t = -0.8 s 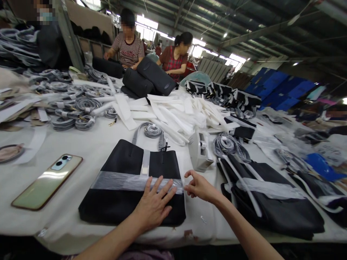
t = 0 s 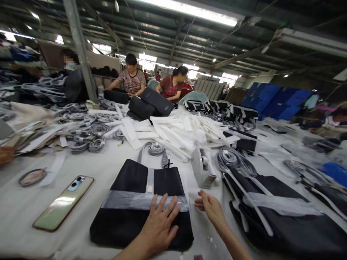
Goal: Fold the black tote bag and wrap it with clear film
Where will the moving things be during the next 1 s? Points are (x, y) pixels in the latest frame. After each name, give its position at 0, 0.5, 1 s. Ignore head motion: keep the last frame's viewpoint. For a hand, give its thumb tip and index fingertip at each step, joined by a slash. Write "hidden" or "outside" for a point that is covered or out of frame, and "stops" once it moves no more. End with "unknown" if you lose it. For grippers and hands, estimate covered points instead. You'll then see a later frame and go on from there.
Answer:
clear film strip: (145, 201) (144, 199) (152, 199)
left hand: (175, 224)/(181, 203) (175, 223)/(178, 198) (128, 190)/(123, 175)
right hand: (197, 188)/(192, 195) (182, 196)/(183, 189) (186, 194)/(188, 185)

